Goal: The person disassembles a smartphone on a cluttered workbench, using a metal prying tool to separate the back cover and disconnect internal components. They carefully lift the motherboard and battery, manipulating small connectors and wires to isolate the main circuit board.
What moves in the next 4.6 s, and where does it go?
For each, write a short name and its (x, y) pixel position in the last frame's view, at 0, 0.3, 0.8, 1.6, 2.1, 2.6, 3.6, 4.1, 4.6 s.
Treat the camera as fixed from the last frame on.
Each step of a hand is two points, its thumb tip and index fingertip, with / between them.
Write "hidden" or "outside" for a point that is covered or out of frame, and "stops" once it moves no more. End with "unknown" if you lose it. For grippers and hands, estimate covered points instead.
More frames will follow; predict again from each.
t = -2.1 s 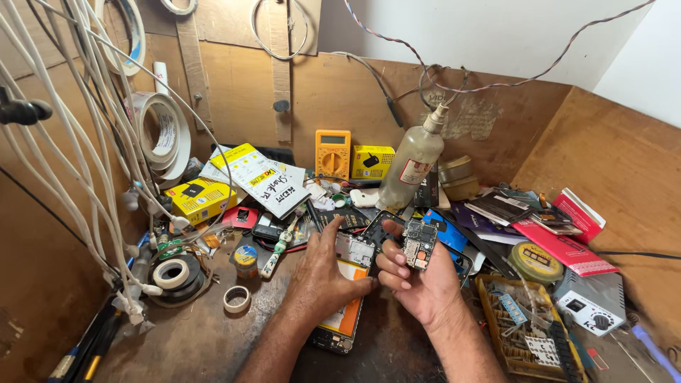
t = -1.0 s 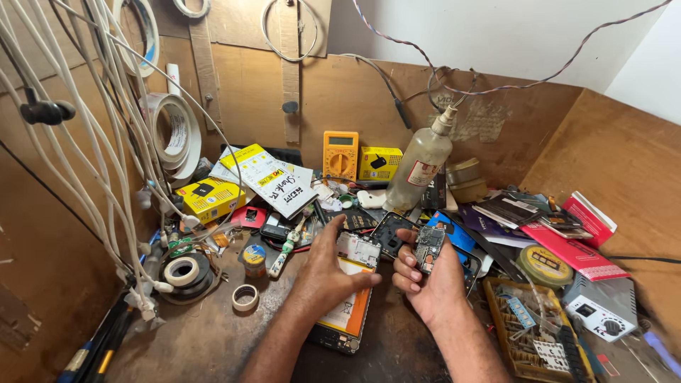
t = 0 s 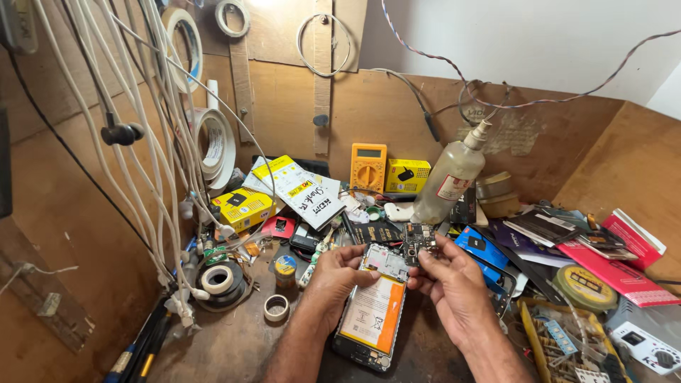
small black phone motherboard: (418, 244) (415, 241) (391, 250) (391, 263) (399, 243) (395, 246) (391, 261) (392, 262) (397, 254)
left hand: (376, 277)/(373, 250) (376, 277)/(374, 246) (367, 243)/(379, 258) (378, 260)/(378, 261) (373, 273)/(367, 237) (366, 286)/(369, 236) stops
right hand: (423, 252)/(421, 237) (419, 257)/(426, 239) (409, 259)/(412, 240) (404, 246)/(399, 248) (415, 247)/(413, 240) (412, 252)/(411, 243) (412, 256)/(410, 250) (413, 255)/(410, 249) (419, 251)/(418, 245)

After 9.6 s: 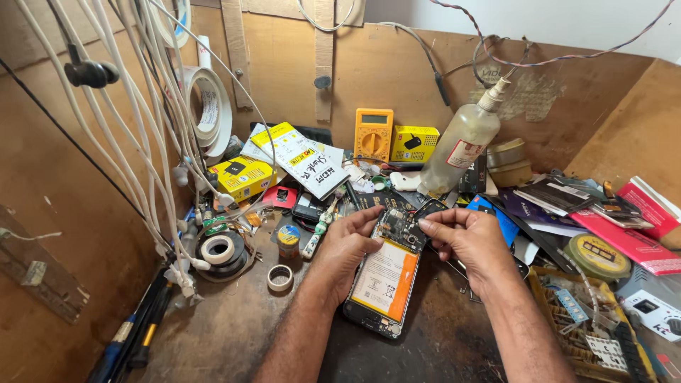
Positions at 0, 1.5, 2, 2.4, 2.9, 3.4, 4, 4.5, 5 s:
opened smartphone with orange and white battery: (385, 277) (386, 276) (386, 276) (385, 275) (387, 276) (377, 285) stops
small black phone motherboard: (402, 228) (401, 231) (402, 231) (400, 230) (400, 222) (392, 232) stops
left hand: (379, 245)/(384, 209) (381, 245)/(386, 209) (380, 246)/(386, 210) (378, 244)/(384, 209) (381, 243)/(388, 205) (377, 210)/(384, 219) (377, 212)/(382, 218) stops
right hand: (423, 225)/(425, 223) (422, 226)/(428, 229) (421, 223)/(427, 228) (418, 224)/(422, 227) (419, 221)/(424, 219) (409, 224)/(406, 226) stops

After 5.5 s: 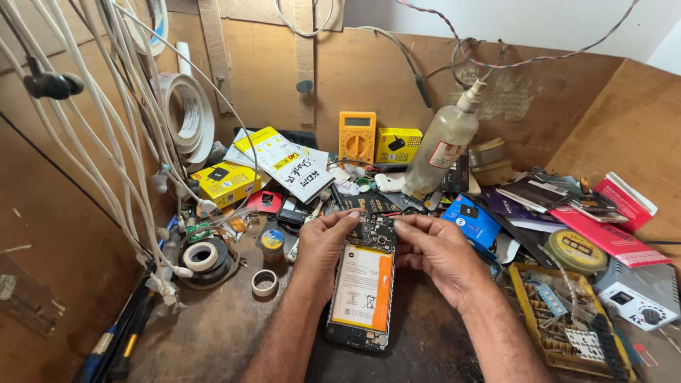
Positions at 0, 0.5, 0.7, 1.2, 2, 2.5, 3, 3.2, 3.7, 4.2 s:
opened smartphone with orange and white battery: (363, 284) (363, 286) (364, 286) (365, 289) (365, 286) (365, 290) (364, 286) (361, 275) (337, 258) (344, 296)
small black phone motherboard: (375, 232) (376, 234) (375, 234) (377, 237) (373, 234) (376, 236) (378, 235) (376, 224) (359, 228) (376, 274)
left hand: (357, 215)/(363, 212) (361, 221)/(366, 217) (361, 221)/(366, 219) (361, 217)/(369, 218) (347, 205)/(367, 217) (359, 217)/(366, 220) (358, 210)/(365, 215) (390, 239)/(352, 209) (353, 280)/(324, 208) (358, 322)/(341, 234)
right hand: (400, 224)/(388, 227) (391, 236)/(387, 226) (393, 230)/(385, 226) (397, 226)/(389, 230) (393, 229)/(386, 228) (395, 228)/(388, 226) (394, 228)/(390, 227) (398, 225)/(394, 222) (417, 211)/(409, 216) (400, 223)/(399, 226)

